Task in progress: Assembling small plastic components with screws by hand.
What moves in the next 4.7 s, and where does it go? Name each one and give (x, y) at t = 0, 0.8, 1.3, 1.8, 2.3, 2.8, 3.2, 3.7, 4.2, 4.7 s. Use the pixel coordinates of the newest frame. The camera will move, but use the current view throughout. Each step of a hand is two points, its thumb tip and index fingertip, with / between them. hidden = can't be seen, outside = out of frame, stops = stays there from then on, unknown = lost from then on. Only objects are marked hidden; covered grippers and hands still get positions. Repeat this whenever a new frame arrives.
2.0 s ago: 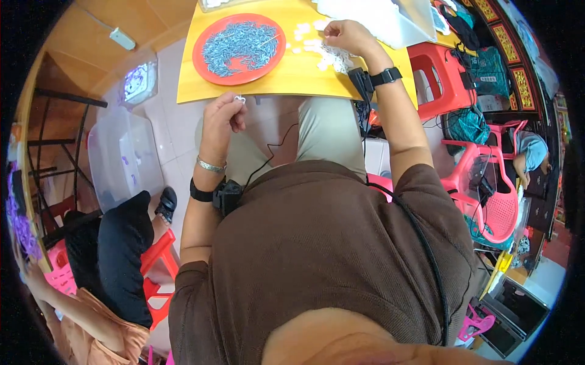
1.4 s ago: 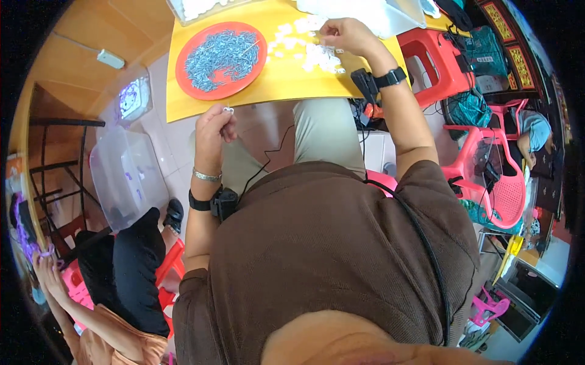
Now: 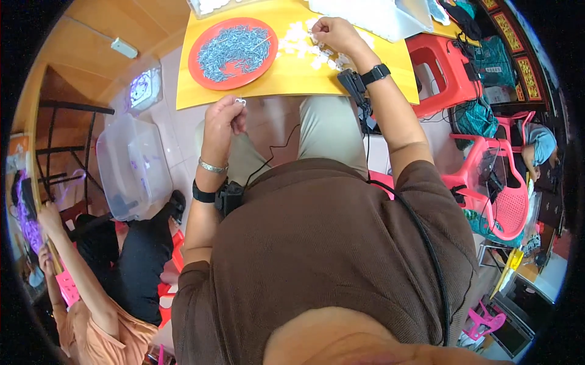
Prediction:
small white plastic piece with pin: (241, 101) (238, 105) (237, 106) (264, 73) (265, 75) (248, 74) (250, 76) (259, 82) (264, 86) (266, 87)
small white plastic cover piece: hidden hidden (312, 32) (284, 47) (273, 58) (260, 79) (262, 75) (264, 69) (266, 73) (264, 80)
left hand: (238, 103)/(243, 112) (235, 107)/(240, 115) (235, 106)/(240, 114) (262, 75)/(267, 88) (262, 77)/(269, 87) (245, 78)/(257, 84) (246, 79)/(255, 87) (260, 85)/(263, 95) (265, 89)/(267, 99) (265, 93)/(270, 100)
right hand: (316, 35)/(315, 32) (313, 39)/(315, 33) (316, 34)/(315, 29) (292, 45)/(280, 42) (280, 56)/(270, 51) (269, 77)/(258, 72) (268, 76)/(262, 74) (270, 65)/(264, 62) (271, 71)/(265, 68) (272, 78)/(267, 76)

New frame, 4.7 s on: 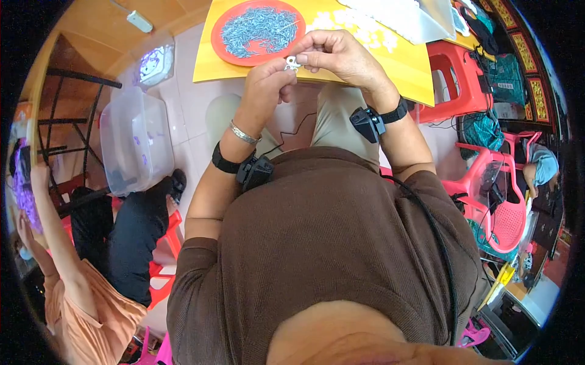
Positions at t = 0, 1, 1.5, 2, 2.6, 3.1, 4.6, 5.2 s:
small white plastic base piece: hidden hidden hidden hidden hidden hidden (329, 37) (284, 74)
left hand: (291, 73)/(294, 81) (285, 65)/(294, 76) (278, 65)/(291, 71) (276, 70)/(288, 74) (274, 69)/(284, 74) (263, 70)/(275, 79) (261, 71)/(273, 79) (278, 69)/(286, 77)
right hand: (300, 59)/(294, 57) (298, 75)/(291, 59) (290, 76)/(287, 63) (285, 78)/(285, 68) (286, 77)/(285, 63) outside (334, 38)/(329, 35) (289, 75)/(282, 70)

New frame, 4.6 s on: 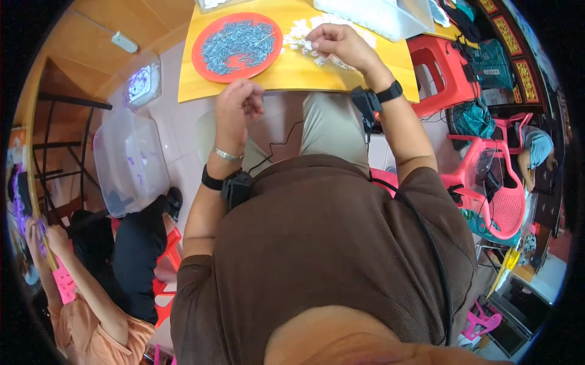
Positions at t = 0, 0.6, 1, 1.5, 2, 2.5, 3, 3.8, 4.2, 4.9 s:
small white plastic base piece: (309, 45) (266, 87) (266, 90) (268, 92) (256, 91) (230, 89) stops
left hand: (243, 86)/(255, 92) (260, 83)/(268, 89) (261, 86)/(273, 98) (259, 86)/(269, 93) (251, 90)/(258, 95) (226, 90)/(233, 95) stops
right hand: (314, 45)/(309, 42) (270, 88)/(264, 83) (271, 88)/(272, 86) (271, 87)/(269, 79) (262, 91)/(259, 83) (244, 60)/(242, 58) (248, 53)/(250, 52) (247, 50)/(247, 48) (242, 54)/(244, 52) (238, 57)/(244, 49)

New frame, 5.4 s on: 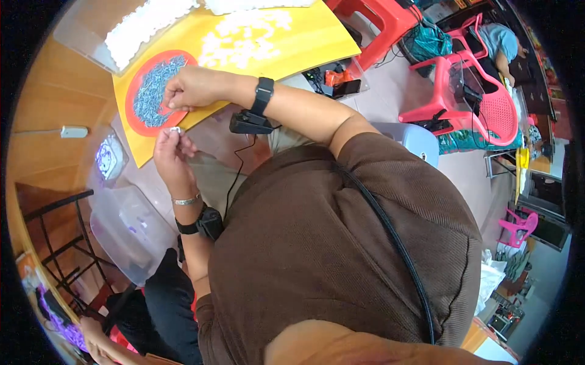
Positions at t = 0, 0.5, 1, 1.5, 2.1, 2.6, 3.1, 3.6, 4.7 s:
small white plastic base piece: (175, 130) (189, 119) (193, 115) (196, 115) (194, 119) (194, 124) (184, 129) (179, 134) (171, 136)
small metal screw: (166, 107) (187, 108) (187, 111) (193, 112) (193, 116) (193, 122) hidden hidden hidden
small white plastic cover piece: hidden hidden hidden hidden hidden hidden hidden (234, 53) (182, 129)
left hand: (173, 131)/(180, 133) (188, 122)/(193, 128) (193, 120)/(199, 125) (197, 121)/(203, 124) (192, 122)/(200, 124) (195, 127)/(201, 132) (183, 131)/(191, 136) (177, 136)/(185, 140) (167, 141)/(178, 139)
right hand: (171, 107)/(174, 107) (188, 98)/(192, 104) (191, 108)/(197, 113) (193, 111)/(202, 110) (191, 110)/(198, 110) (191, 120)/(201, 114) (214, 69)/(214, 69) (235, 52)/(236, 46) (189, 130)/(178, 124)

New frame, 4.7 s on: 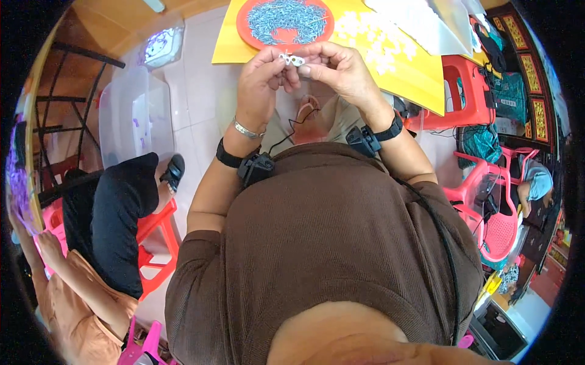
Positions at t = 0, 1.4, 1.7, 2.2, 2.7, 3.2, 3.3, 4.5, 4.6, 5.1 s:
small white plastic base piece: (286, 57) (290, 67) (297, 71) (297, 72) (299, 73) (299, 74) (299, 74) (297, 72) (298, 72) (301, 68)
small white plastic cover piece: (297, 61) (302, 69) (308, 56) (302, 64) (304, 61) (301, 64) (301, 64) (298, 65) (298, 66) (300, 61)
left hand: (279, 59)/(288, 65) (283, 64)/(292, 73) (294, 71)/(297, 78) (295, 72)/(297, 80) (296, 72)/(298, 81) (295, 74)/(298, 82) (295, 74)/(298, 82) (294, 72)/(297, 81) (294, 73)/(297, 81) (294, 66)/(304, 70)
right hand: (304, 67)/(296, 54) (307, 73)/(296, 64) (312, 56)/(304, 52) (310, 60)/(303, 56) (309, 60)/(305, 55) (308, 64)/(304, 58) (308, 64)/(304, 59) (305, 65)/(300, 61) (305, 66)/(300, 61) (303, 74)/(300, 58)

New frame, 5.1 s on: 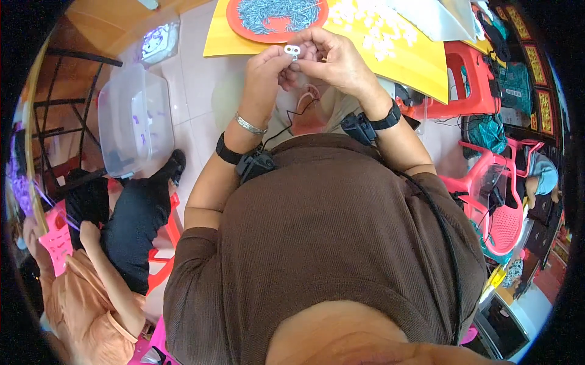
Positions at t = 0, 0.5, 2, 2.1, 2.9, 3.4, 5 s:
small white plastic base piece: (293, 56) (297, 57) (292, 60) (293, 62) (356, 3) (402, 8) hidden
small white plastic cover piece: (292, 49) (298, 53) (293, 57) (294, 60) (358, 0) (404, 6) hidden
left hand: (285, 54)/(297, 58) (287, 50)/(300, 57) (279, 55)/(290, 61) (280, 58)/(291, 65) outside/(354, 8) outside/(397, 12) (238, 5)/(252, 7)
right hand: (296, 62)/(292, 46) (295, 64)/(293, 46) (291, 67)/(288, 53) (293, 70)/(289, 57) (359, 10)/outside (402, 20)/outside (384, 9)/(383, 7)

